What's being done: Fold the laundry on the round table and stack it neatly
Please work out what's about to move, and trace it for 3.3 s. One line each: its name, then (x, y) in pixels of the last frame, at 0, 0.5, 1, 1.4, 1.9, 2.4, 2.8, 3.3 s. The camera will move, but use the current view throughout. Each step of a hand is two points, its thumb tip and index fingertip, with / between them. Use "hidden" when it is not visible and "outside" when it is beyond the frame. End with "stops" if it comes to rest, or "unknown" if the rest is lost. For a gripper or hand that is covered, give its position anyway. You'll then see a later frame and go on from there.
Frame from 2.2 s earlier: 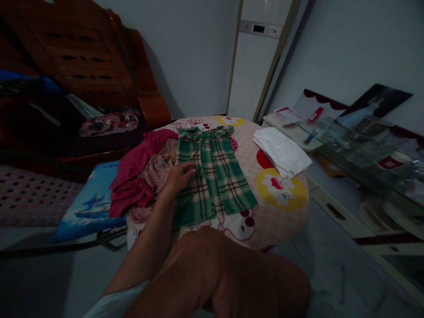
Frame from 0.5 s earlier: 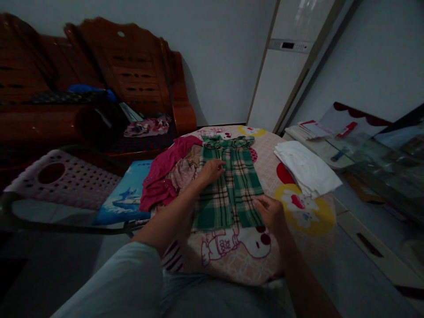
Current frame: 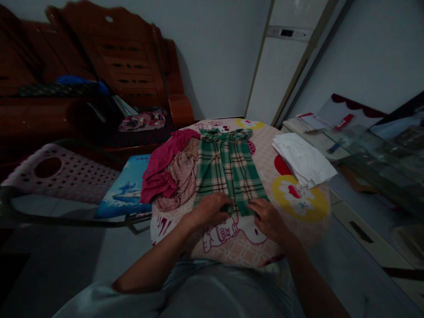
left hand: (227, 213)/(232, 206) (221, 217)/(231, 210) (221, 214)/(222, 211) (215, 213)/(224, 205) (200, 215)/(214, 201) (211, 225)/(220, 212) (220, 220)/(228, 211) (212, 210)/(225, 205)
right hand: (258, 215)/(245, 207) (255, 214)/(244, 207) (238, 212)/(228, 208) (234, 205)/(227, 205) (230, 211)/(224, 210) (237, 212)/(225, 211) (260, 214)/(248, 208) (256, 201)/(247, 200)

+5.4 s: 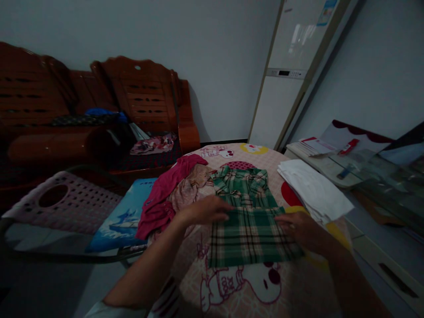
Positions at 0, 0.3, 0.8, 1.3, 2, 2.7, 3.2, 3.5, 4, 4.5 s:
green plaid shirt: (248, 216) (244, 213) (240, 217) (240, 217) (242, 216) (240, 215) (238, 211) (238, 210) stops
left hand: (224, 217)/(233, 213) (216, 172)/(216, 172) (212, 173)/(213, 174) (209, 173)/(211, 167) (215, 162)/(215, 163) (207, 164)/(207, 160) (215, 175)/(218, 173) (215, 175)/(218, 175) (216, 171)/(218, 170) (219, 169)/(222, 169)

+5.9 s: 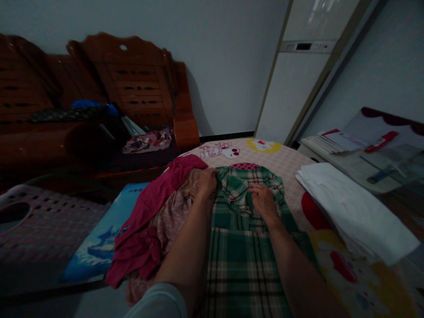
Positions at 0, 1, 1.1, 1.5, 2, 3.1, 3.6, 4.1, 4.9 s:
green plaid shirt: (246, 232) (247, 233) (247, 233) (247, 232) (248, 232) (247, 232) (248, 233) (248, 233) (255, 235)
left hand: (212, 176)/(220, 172) (214, 176)/(220, 172) (214, 177)/(222, 173) (235, 179)/(242, 179) (228, 178)/(238, 172) (216, 177)/(217, 169) (231, 186)/(237, 180) (231, 186)/(237, 179) (238, 181)/(242, 176)
right hand: (254, 194)/(245, 193) (255, 192)/(247, 188) (253, 191)/(246, 186) (253, 186)/(248, 178) (251, 189)/(245, 181) (256, 189)/(253, 184) (248, 204)/(245, 206) (243, 207)/(238, 208) (281, 187)/(279, 189)

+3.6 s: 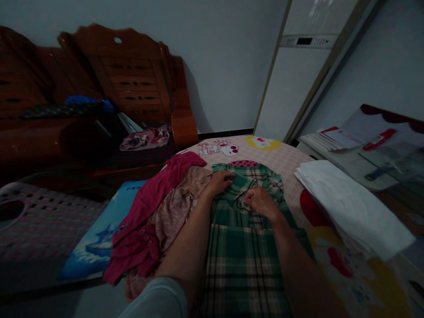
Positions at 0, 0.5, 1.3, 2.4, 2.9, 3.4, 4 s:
green plaid shirt: (246, 230) (247, 230) (253, 232) stops
left hand: (230, 183)/(236, 177) (230, 183)/(235, 176) (237, 178)/(241, 173) (274, 201)/(279, 195) (281, 212)/(288, 207) (280, 211)/(286, 206) (277, 208)/(282, 203)
right hand: (247, 201)/(244, 203) (242, 204)/(237, 205) (280, 184)/(278, 186) (285, 190)/(279, 182) (295, 195)/(290, 188) (297, 188)/(293, 186) (288, 196)/(284, 188)

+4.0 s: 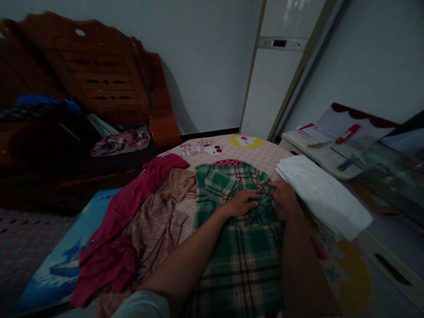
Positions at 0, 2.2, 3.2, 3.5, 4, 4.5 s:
green plaid shirt: (241, 228) (243, 228) (240, 227) (239, 228) (238, 227) (238, 236)
right hand: (271, 191)/(266, 184) (288, 172)/(284, 173) (273, 176)/(273, 175) (265, 177)/(264, 176) (263, 178)/(260, 177) (257, 179)/(252, 179)

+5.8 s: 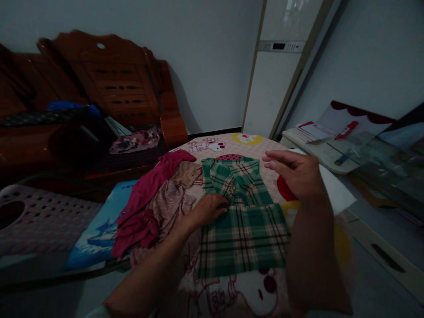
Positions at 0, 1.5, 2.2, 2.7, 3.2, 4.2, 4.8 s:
green plaid shirt: (240, 212) (239, 210) (239, 211) (240, 211) (235, 201) (233, 196) (235, 201)
left hand: (225, 210)/(228, 206) (229, 210)/(227, 208) (223, 217)/(226, 210) (227, 215)/(228, 209) (221, 185)/(222, 182) (225, 219)/(229, 217) (235, 243)/(239, 243)

